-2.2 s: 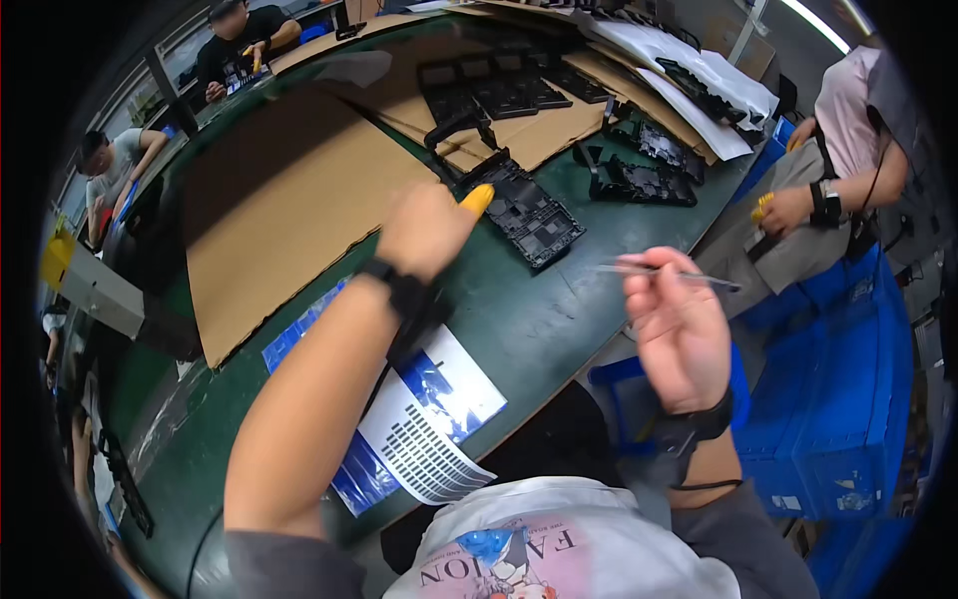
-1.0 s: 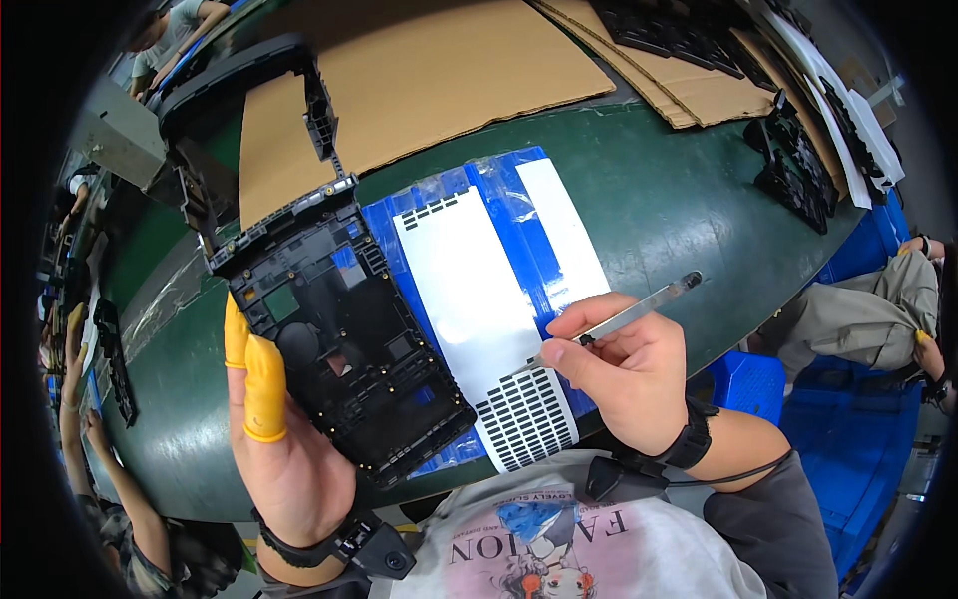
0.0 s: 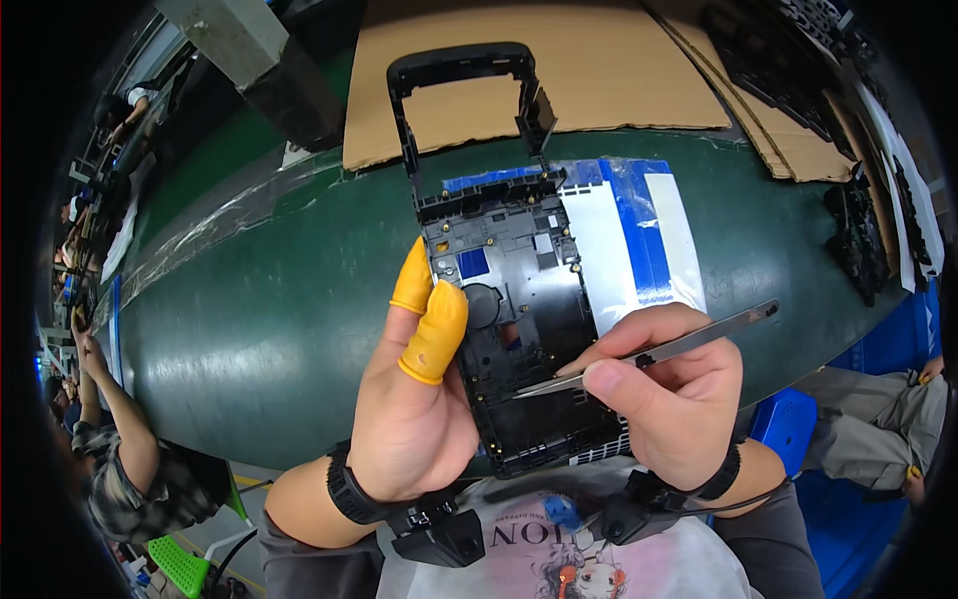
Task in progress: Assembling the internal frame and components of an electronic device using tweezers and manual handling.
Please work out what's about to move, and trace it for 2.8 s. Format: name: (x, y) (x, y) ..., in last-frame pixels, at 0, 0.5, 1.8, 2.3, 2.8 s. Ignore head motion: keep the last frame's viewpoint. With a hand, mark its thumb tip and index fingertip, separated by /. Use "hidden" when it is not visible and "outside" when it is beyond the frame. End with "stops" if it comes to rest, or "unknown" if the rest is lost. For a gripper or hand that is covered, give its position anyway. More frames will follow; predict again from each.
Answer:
metal tweezers: (651, 355) (648, 354) (709, 348) (691, 353) (656, 342)
black plastic device housing: (501, 285) (502, 284) (411, 253) (519, 297) (521, 303)
left hand: (448, 284)/(458, 231) (443, 293)/(456, 243) (307, 297)/(344, 239) (452, 308)/(472, 248) (458, 325)/(472, 252)
right hand: (597, 381)/(602, 344) (595, 376)/(600, 339) (666, 360)/(670, 335) (644, 371)/(652, 336) (603, 359)/(607, 324)

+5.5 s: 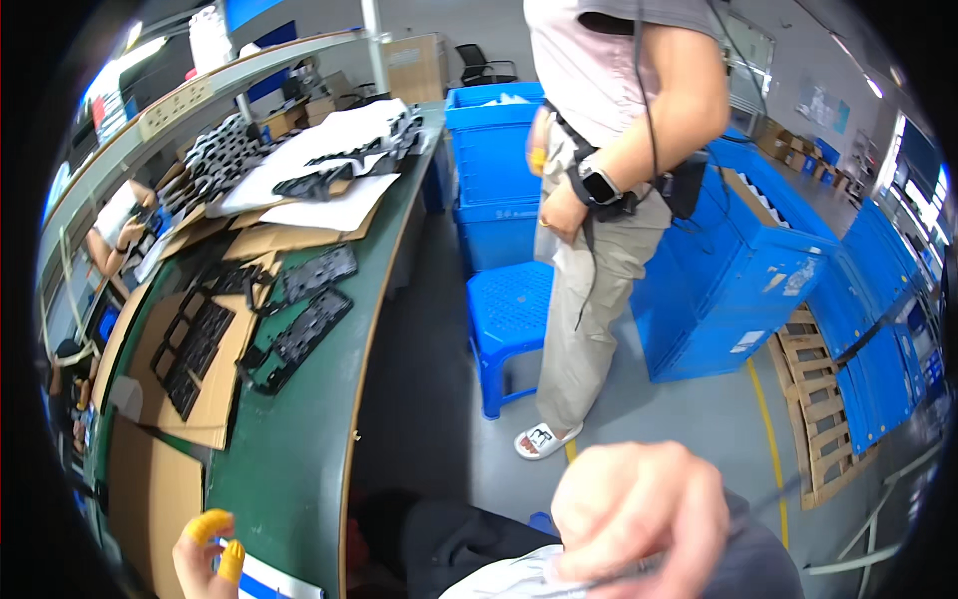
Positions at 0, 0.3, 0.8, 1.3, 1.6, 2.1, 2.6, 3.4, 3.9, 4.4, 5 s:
metal tweezers: (614, 574) (462, 475) (541, 437) (524, 440) (487, 461) (502, 458) (294, 518) hidden hidden hidden (272, 570)
left hand: (235, 544)/(227, 518) (258, 386)/(254, 389) (262, 362)/(251, 374) (276, 353)/(274, 355) (269, 357)/(260, 374) (255, 375)/(261, 392) (146, 457)/(160, 462) (99, 496)/(115, 508) (147, 487)/(168, 502) (229, 511)/(234, 498) unknown
right hand: (648, 597)/outside (434, 509)/(410, 484) (515, 465)/(506, 443) (516, 450)/(507, 422) (486, 469)/(478, 444) (481, 481)/(471, 462) (313, 515)/(308, 502) unknown

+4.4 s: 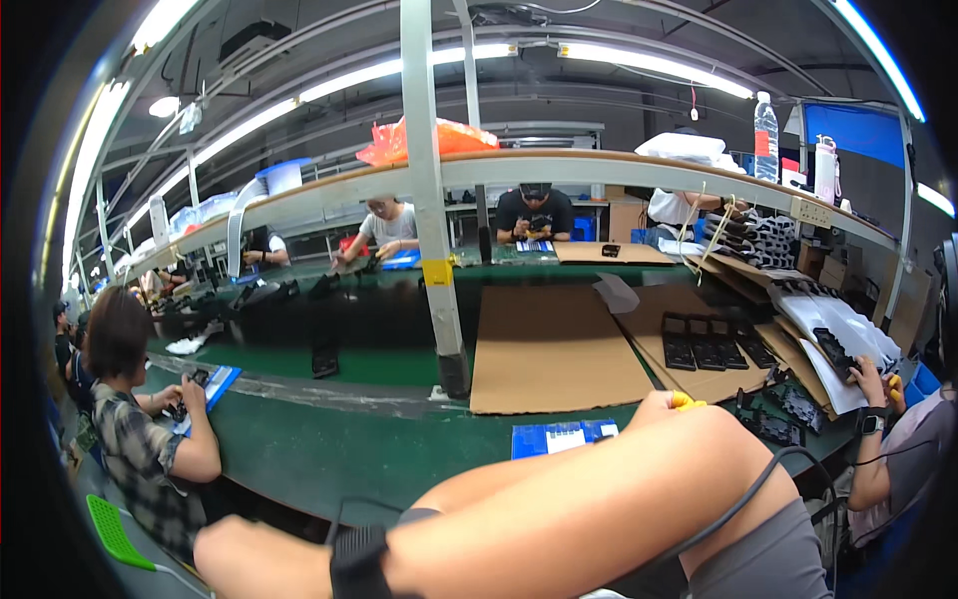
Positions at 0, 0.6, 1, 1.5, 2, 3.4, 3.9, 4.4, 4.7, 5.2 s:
pink binder clip: hidden (404, 342) (382, 309) hidden hidden hidden outside outside outside outside
left hand: (728, 433)/(727, 433) outside/(630, 590) (456, 426)/(464, 414) (468, 368)/(469, 361) (514, 386)/(521, 377) (602, 447)/(606, 441) (393, 526)/(405, 522) outside outside outside
right hand: outside/(235, 589) (379, 326)/(387, 336) (368, 283)/(375, 304) (96, 389)/(120, 344) unknown

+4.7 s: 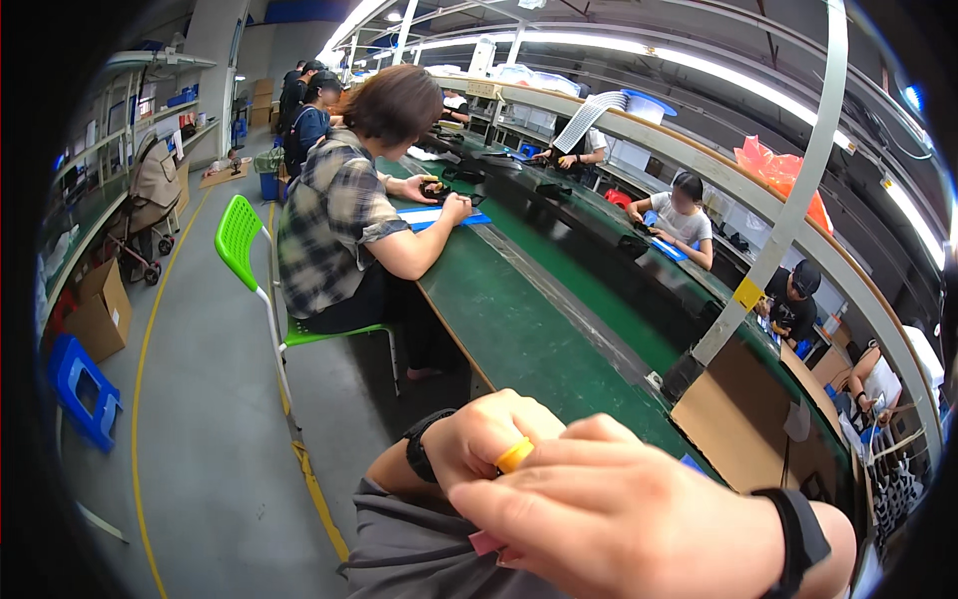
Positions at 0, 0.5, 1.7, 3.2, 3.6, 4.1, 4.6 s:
metal tweezers: hidden hidden hidden outside outside outside (772, 555)
black plastic device housing: hidden hidden hidden (767, 571) (755, 589) (721, 540) (698, 541)
pink binder clip: (486, 542) (506, 557) (499, 568) hidden hidden hidden hidden
left hand: (523, 530)/(527, 506) (515, 540)/(533, 515) (529, 546)/(578, 521) (759, 557)/(763, 556) (751, 583)/(750, 584) (694, 530)/(704, 522) (681, 521)/(684, 509)
right hand: (510, 567)/(487, 546) (508, 575)/(495, 557) (504, 593)/(502, 567) outside outside outside/(707, 593) (745, 573)/(726, 557)

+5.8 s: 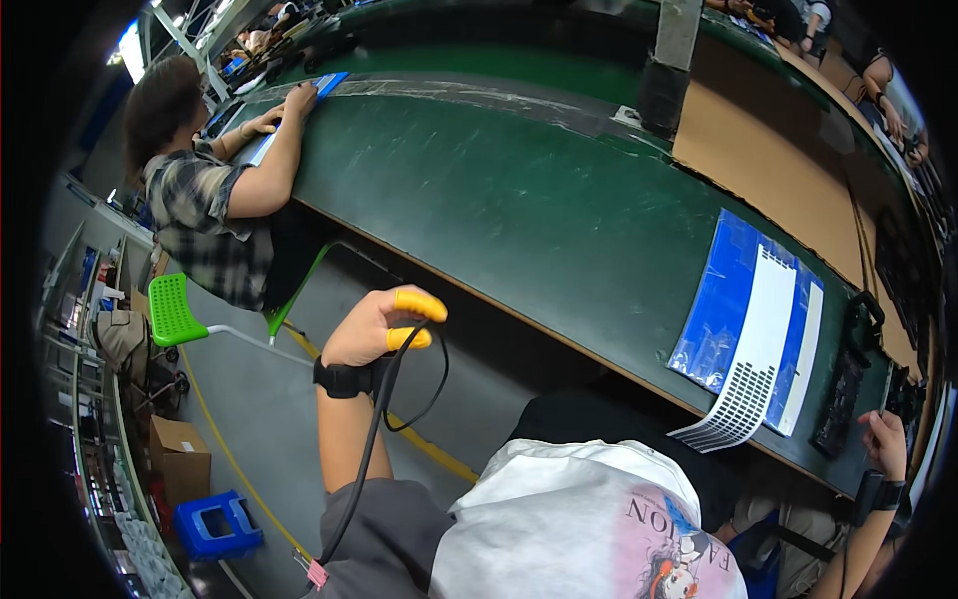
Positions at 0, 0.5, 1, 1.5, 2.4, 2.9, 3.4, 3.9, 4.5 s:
metal tweezers: (885, 392) (920, 423) (927, 427) (864, 451) (855, 475) (840, 335) (824, 327) (831, 285) hidden
black plastic device housing: (844, 382) (844, 382) (844, 382) (844, 382) (820, 288) (752, 224) (737, 220) (729, 217) (726, 218)
left hand: (428, 340)/(433, 321) (211, 324)/(199, 283) (726, 216)/(731, 212) (779, 328)/(782, 317) (801, 234)/(784, 195) (715, 207)/(726, 189) (700, 210)/(703, 193) (687, 196)/(689, 191) (688, 206)/(685, 195)
right hand: (873, 413)/(865, 425) (916, 414)/(906, 421) (907, 430)/(884, 431) (859, 439)/(850, 425) (867, 461)/(861, 455) (817, 331)/(807, 322) (798, 313)/(792, 301) (808, 272)/(811, 274) unknown

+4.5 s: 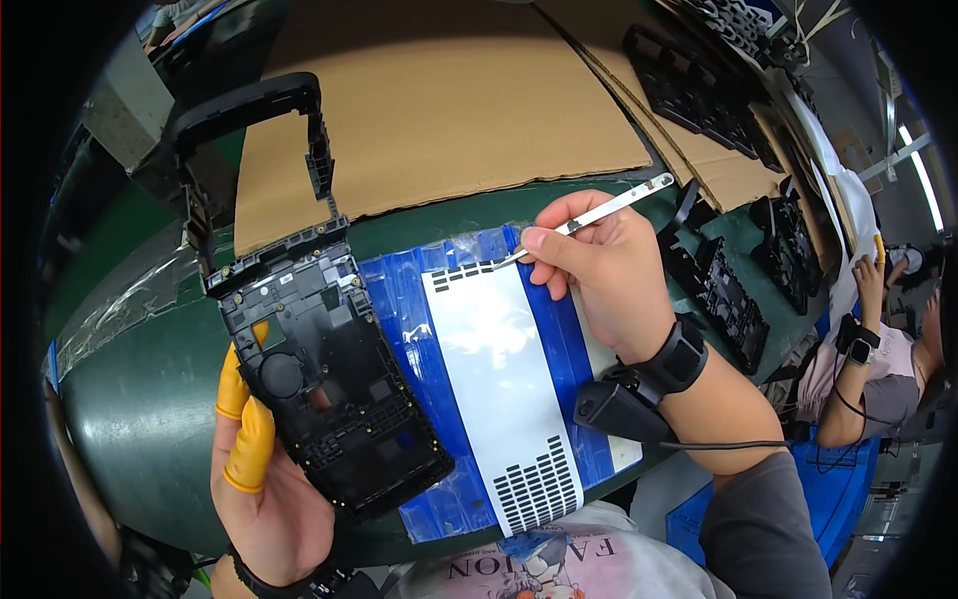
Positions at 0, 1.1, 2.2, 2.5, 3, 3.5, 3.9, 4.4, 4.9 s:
metal tweezers: hidden (521, 430) (588, 261) (556, 235) (543, 240) (503, 416) (497, 408) (488, 407) (716, 295)
black plastic device housing: (311, 344) (325, 381) (273, 358) (263, 348) (279, 347) (338, 387) (326, 391) (312, 393) (221, 402)
left hand: (246, 406)/(255, 339) (297, 437)/(308, 337) (323, 481)/(235, 335) (215, 417)/(222, 325) (234, 393)/(248, 322) (294, 423)/(312, 343) (298, 436)/(304, 344) (295, 441)/(297, 344) (240, 473)/(191, 381)

